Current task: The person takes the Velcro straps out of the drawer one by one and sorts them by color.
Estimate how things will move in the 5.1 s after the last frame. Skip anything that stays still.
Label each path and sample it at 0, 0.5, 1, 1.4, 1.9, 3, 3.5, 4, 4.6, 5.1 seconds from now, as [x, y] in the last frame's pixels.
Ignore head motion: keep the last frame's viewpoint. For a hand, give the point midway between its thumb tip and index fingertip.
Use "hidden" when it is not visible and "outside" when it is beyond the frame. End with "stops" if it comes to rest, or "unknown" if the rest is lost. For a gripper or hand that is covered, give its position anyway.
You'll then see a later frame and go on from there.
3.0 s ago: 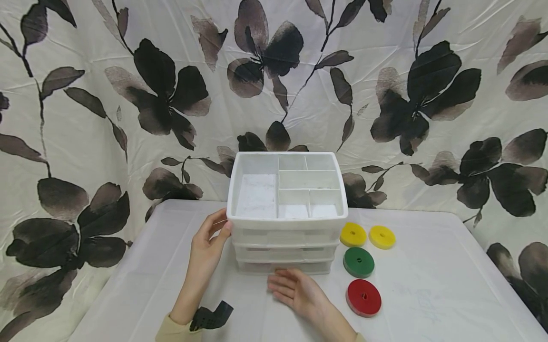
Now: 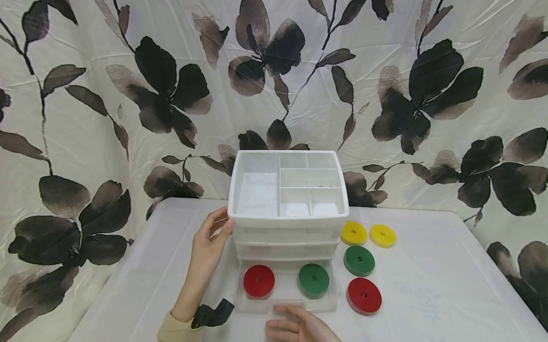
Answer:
right hand: [271, 307] [268, 317] [269, 323] [273, 328] [286, 312] [301, 287] stops

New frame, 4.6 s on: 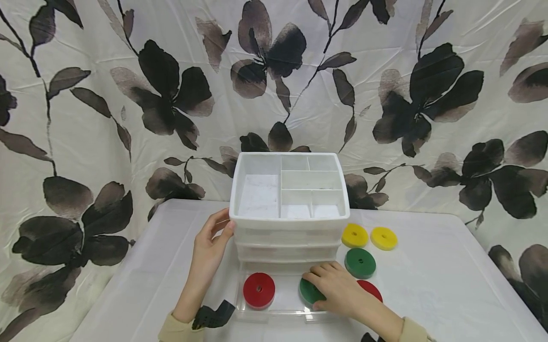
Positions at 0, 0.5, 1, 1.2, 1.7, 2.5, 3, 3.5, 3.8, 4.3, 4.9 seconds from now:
green Velcro strap roll: [314, 290] [314, 290] [315, 288] [317, 286] [325, 282] [353, 278] [373, 275] [386, 270] [393, 266] stops
right hand: [300, 290] [298, 290] [299, 287] [300, 284] [309, 280] [335, 274] [356, 273] [370, 266] [376, 262] stops

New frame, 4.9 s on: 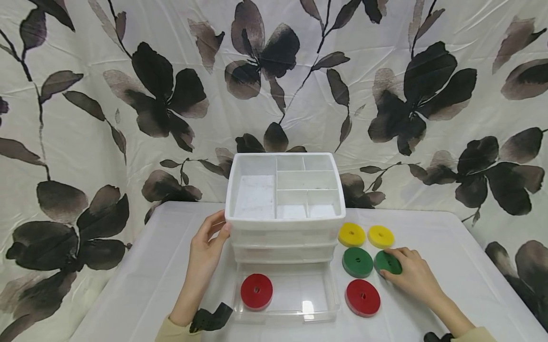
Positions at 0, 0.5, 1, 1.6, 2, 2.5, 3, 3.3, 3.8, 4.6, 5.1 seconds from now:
right hand: [373, 260] [373, 260] [373, 260] [361, 261] [345, 264] [324, 265] [300, 269] [285, 273] [265, 283] [244, 295] [243, 296]

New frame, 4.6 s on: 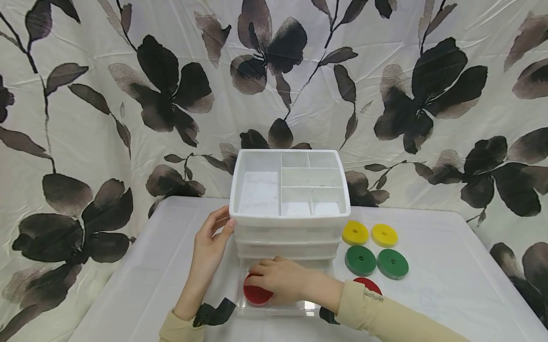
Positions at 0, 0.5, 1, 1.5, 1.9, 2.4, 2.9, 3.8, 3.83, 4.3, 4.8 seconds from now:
red Velcro strap roll: [259, 288] [258, 288] [258, 288] [265, 287] [273, 286] [286, 281] [300, 282] [339, 277] [341, 277] [364, 277] [389, 278]
right hand: [247, 291] [246, 292] [247, 292] [251, 291] [258, 290] [269, 286] [285, 285] [321, 278] [322, 278] [345, 275] [370, 276]

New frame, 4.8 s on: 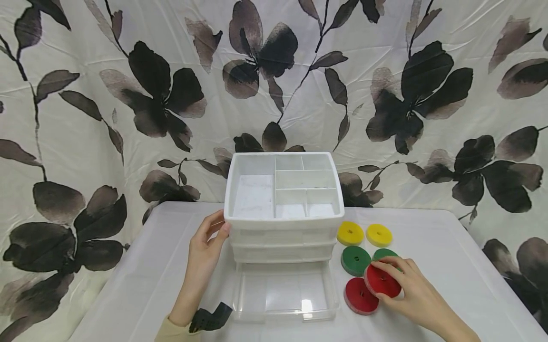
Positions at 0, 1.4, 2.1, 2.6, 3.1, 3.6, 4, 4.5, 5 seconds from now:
red Velcro strap roll: [383, 280] [399, 295] stops
right hand: [364, 278] [380, 296] [378, 296] [372, 294] [355, 304] [338, 322] [319, 332] [290, 334] unknown

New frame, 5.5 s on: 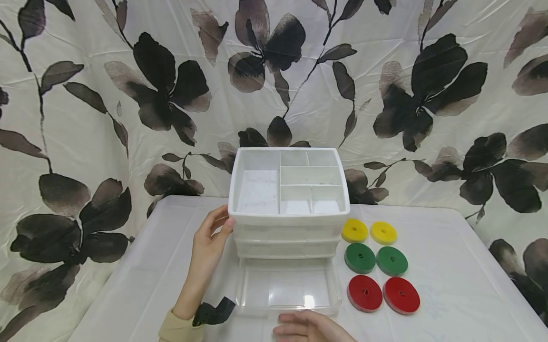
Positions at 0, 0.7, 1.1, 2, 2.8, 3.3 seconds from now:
clear plastic drawer: [288, 288] [287, 285] [287, 281] [286, 271] [285, 265] [286, 264]
right hand: [278, 316] [278, 308] [277, 299] [280, 275] [279, 265] [278, 262]

